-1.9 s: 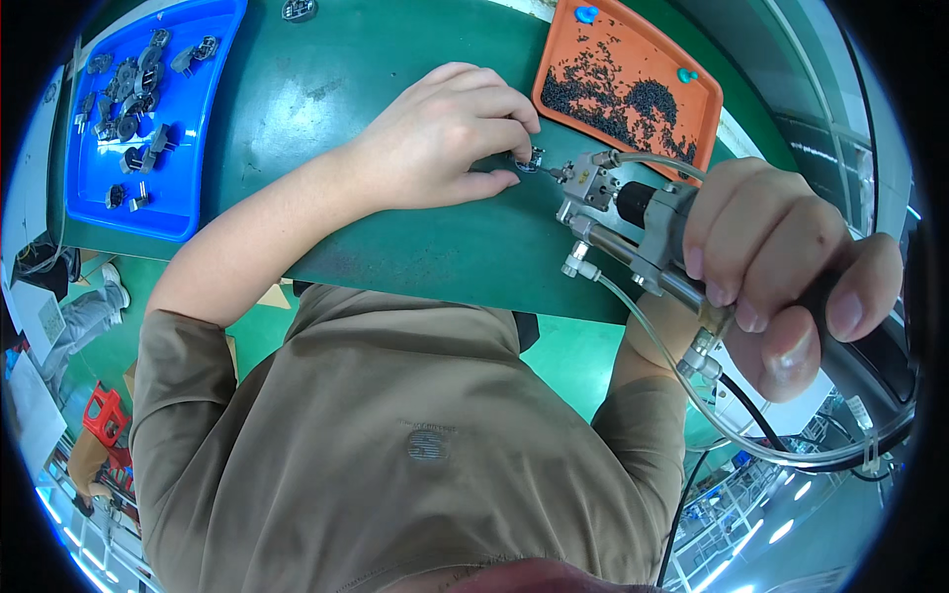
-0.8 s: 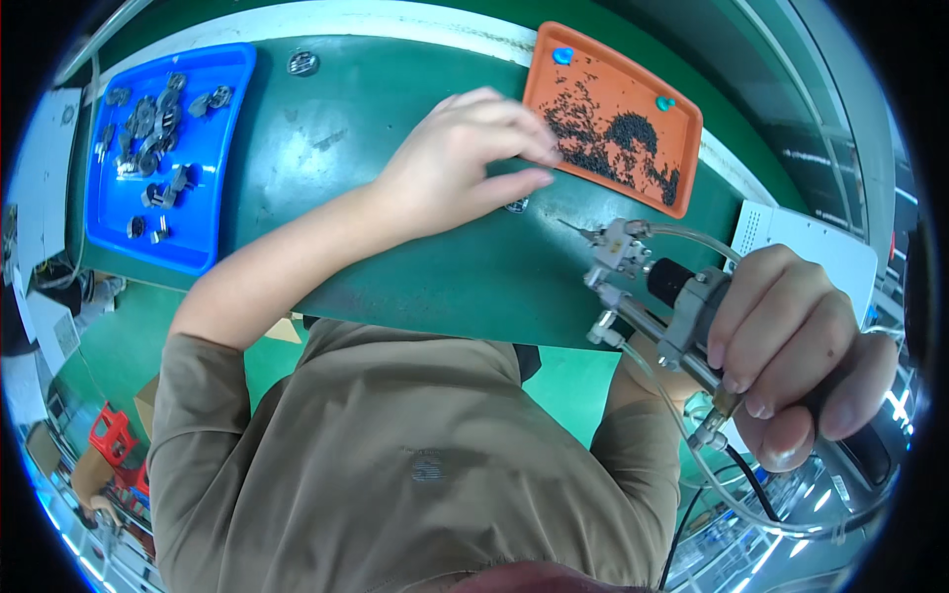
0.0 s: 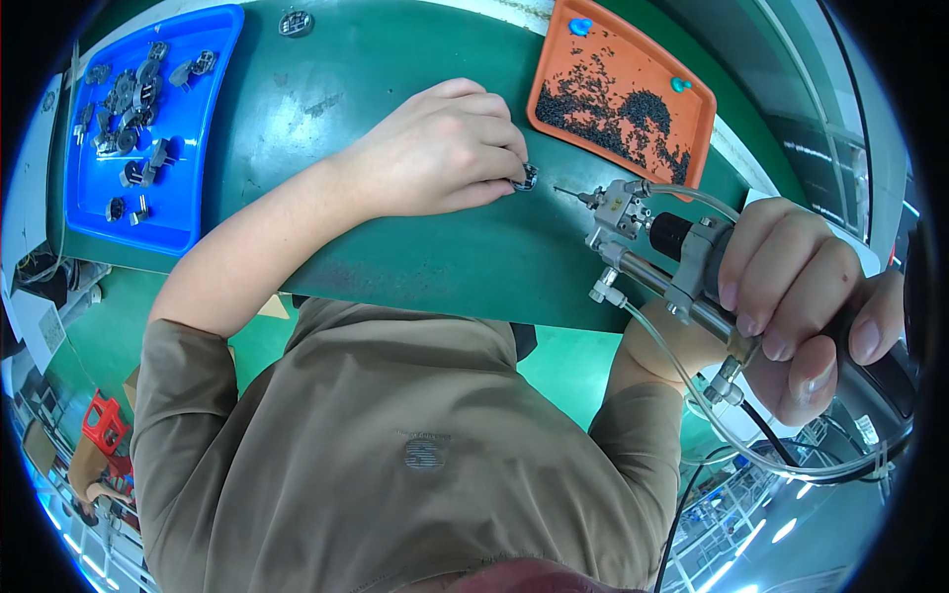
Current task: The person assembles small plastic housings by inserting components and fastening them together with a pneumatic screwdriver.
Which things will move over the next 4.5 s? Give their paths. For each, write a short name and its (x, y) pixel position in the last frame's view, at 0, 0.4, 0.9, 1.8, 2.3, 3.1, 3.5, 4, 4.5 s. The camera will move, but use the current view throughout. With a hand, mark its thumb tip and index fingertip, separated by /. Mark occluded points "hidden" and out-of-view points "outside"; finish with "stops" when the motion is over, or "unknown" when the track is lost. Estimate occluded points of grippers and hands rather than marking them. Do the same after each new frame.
pneumatic screwdriver: (724, 270) (686, 263) (664, 257) (780, 341) (773, 367) (740, 280) (696, 245) (684, 239) (743, 319)
small black plug housing: (295, 24) (295, 24) (295, 24) (295, 24) (403, 84) (530, 186) stops
left hand: (499, 185)/(509, 173) (505, 192)/(517, 179) (500, 186)/(510, 174) (265, 70)/(262, 46) (342, 83)/(342, 76) (504, 198)/(512, 186) stops
right hand: (812, 386)/(859, 357) (763, 392)/(817, 360) (735, 391)/(805, 361) (790, 392)/(836, 358) (770, 373)/(820, 352) (805, 374)/(854, 342) (752, 344)/(813, 308) (748, 328)/(810, 298) (796, 411)/(847, 416)

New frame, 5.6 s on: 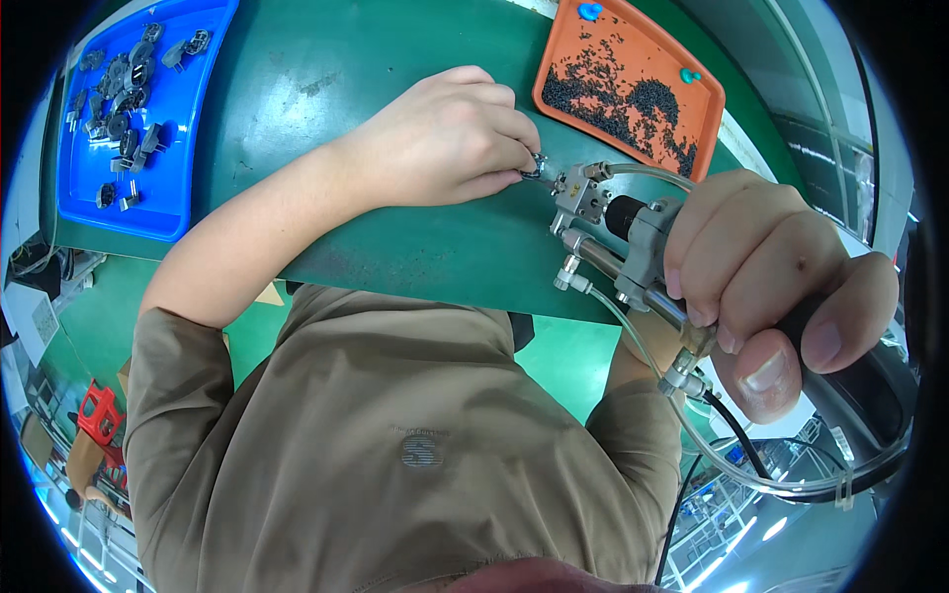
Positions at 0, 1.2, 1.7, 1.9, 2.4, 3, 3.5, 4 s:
pneumatic screwdriver: (682, 259) (805, 341) (809, 362) (803, 322) (755, 305) (782, 336) (785, 312) (757, 268)
small black plug housing: hidden hidden outside hidden hidden hidden (520, 159) (521, 162)
left hand: (511, 175)/(517, 164) (143, 79)/(136, 57) outside outside (510, 189)/(521, 171) (565, 187)/(585, 173) (549, 102)/(581, 72) (492, 177)/(505, 160)
right hand: (750, 381)/(816, 345) (757, 410)/(852, 400) (812, 421)/(888, 397) (838, 403)/(889, 365) (782, 452)/(850, 427) (825, 485)/(868, 459) (819, 431)/(865, 412) (821, 400)/(868, 374)

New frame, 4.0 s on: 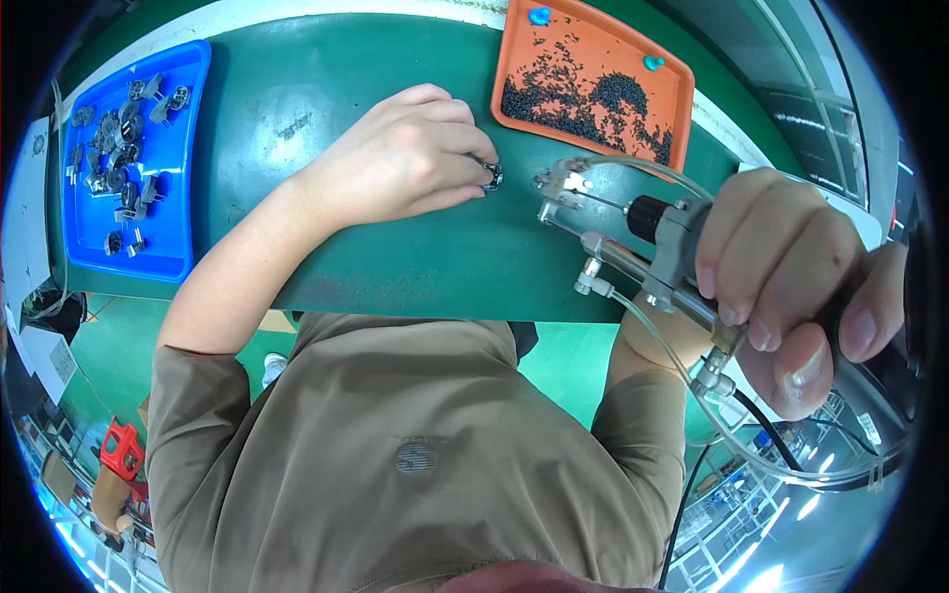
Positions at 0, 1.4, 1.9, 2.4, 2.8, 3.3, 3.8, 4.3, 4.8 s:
pneumatic screwdriver: (704, 252) (652, 243) (692, 252) (624, 251) (617, 257) (602, 243) (719, 351) (772, 327) (776, 370)
left hand: (466, 195)/(476, 176) (476, 190)/(477, 175) (476, 186)/(484, 176) (476, 189)/(481, 177) (477, 187)/(480, 177) (479, 183)/(481, 173) (483, 207)/(488, 194) (158, 113)/(150, 101) outside
right hand: (794, 383)/(847, 351) (714, 263)/(788, 239) (810, 338)/(857, 312) (721, 360)/(787, 326) (696, 363)/(771, 340) (693, 339)/(769, 315) (733, 412)/(807, 403) (793, 399)/(850, 361) (696, 384)/(806, 383)

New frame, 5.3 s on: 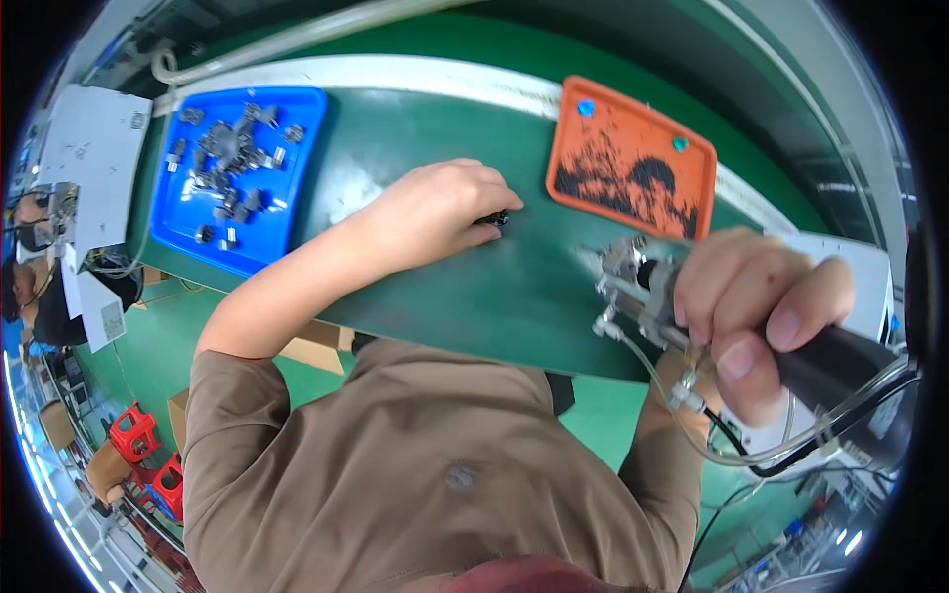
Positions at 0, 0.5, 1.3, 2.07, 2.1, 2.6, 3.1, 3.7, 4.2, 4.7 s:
pneumatic screwdriver: (704, 308) (679, 297) (627, 269) (609, 266) (606, 267) (691, 306) (638, 281) (600, 284) (600, 308) (702, 296)
small black plug housing: (495, 218) (521, 229) (537, 249) (537, 248) (536, 249) (536, 251) (539, 249) (538, 250) (535, 262) hidden
left hand: (490, 232)/(515, 204) (517, 246)/(537, 218) (525, 267)/(527, 258) (527, 266)/(530, 255) (527, 265)/(531, 254) (525, 265)/(531, 257) (527, 262)/(534, 253) (524, 263)/(533, 253) (530, 278)/(527, 269) (253, 175)/(242, 158)
right hand: (720, 363)/(783, 323) (709, 359)/(771, 324) (683, 337)/(728, 302) (649, 347)/(689, 327) (641, 349)/(683, 331) (768, 389)/(817, 357) (721, 355)/(754, 305) (664, 356)/(693, 310) (606, 341)/(670, 301) (747, 358)/(799, 318)

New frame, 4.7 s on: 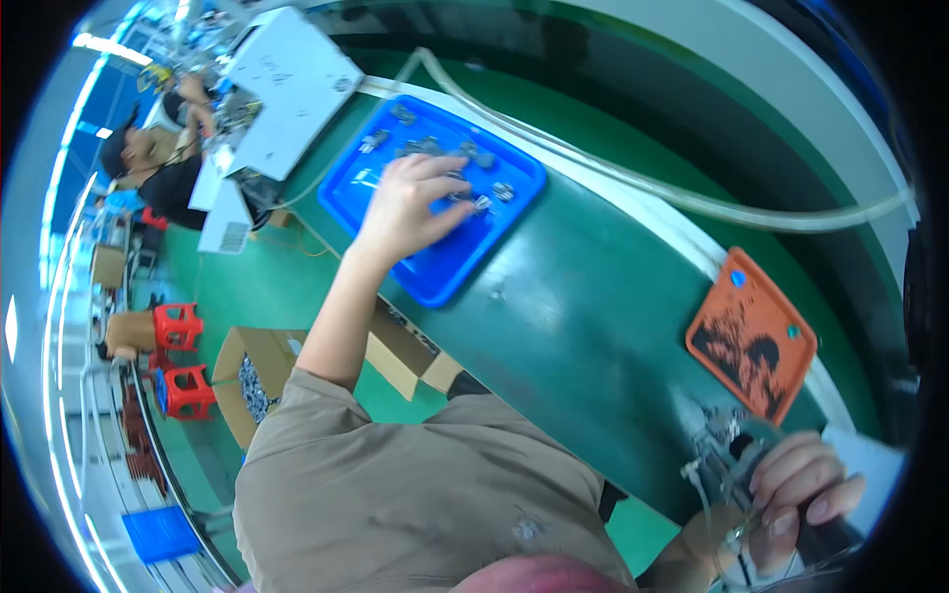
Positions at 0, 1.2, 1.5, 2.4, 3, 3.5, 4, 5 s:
pneumatic screwdriver: (768, 471) (765, 490) (753, 462) (736, 434) (741, 416) (765, 454) (731, 446) (721, 439)
small black plug housing: (474, 65) (554, 78) (583, 126) (673, 385) stops
left hand: (467, 208)/(464, 188) (564, 95)/(560, 74) (632, 344)/(642, 326) (649, 396)/(656, 387) (646, 395)/(651, 387) (645, 389)/(657, 386) stops
right hand: (776, 518)/(817, 503) (755, 514)/(800, 503) (777, 558)/(813, 508) (763, 522)/(786, 471) (778, 437)/(788, 417) (798, 554)/(831, 488) (769, 548)/(792, 475) (749, 541)/(778, 472)

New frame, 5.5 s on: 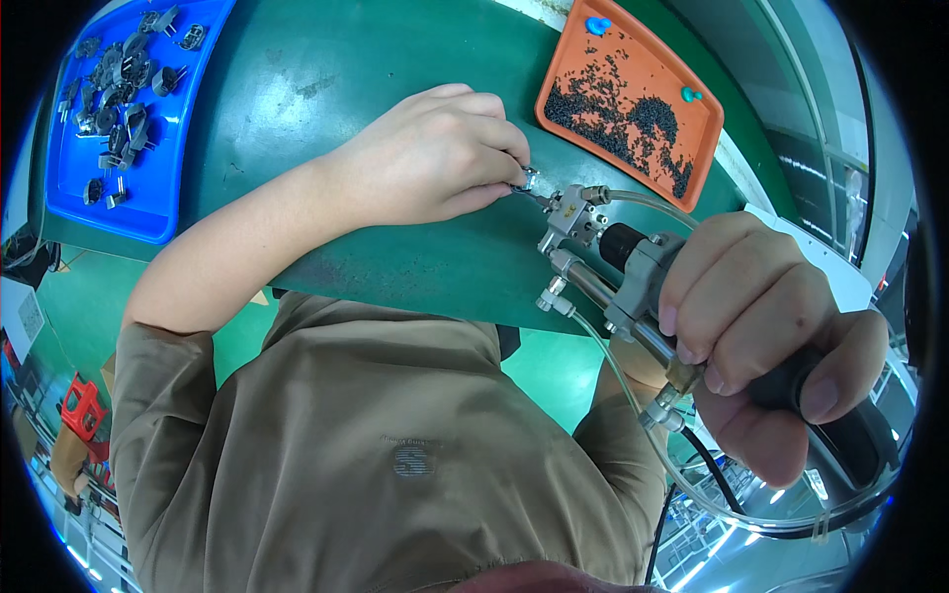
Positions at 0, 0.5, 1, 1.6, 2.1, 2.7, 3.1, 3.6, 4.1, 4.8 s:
pneumatic screwdriver: (673, 294) (701, 291) (793, 469) (802, 408) (815, 360) (830, 341) (815, 379) (807, 315) (785, 290) (718, 277)
small black plug housing: hidden hidden hidden hidden hidden hidden hidden (652, 207) (702, 185) (625, 186)
left hand: (493, 189)/(508, 177) (507, 189)/(506, 183) (498, 183)/(506, 173) (160, 10)/outside unknown
right hand: (754, 507)/(809, 414) (767, 489)/(815, 376) (796, 531)/(826, 451) (778, 465)/(825, 386) (771, 436)/(828, 363) (771, 412)/(827, 335) (745, 444)/(825, 377) (862, 436)/(886, 358) (826, 438)/(857, 335) (771, 471)/(837, 369)

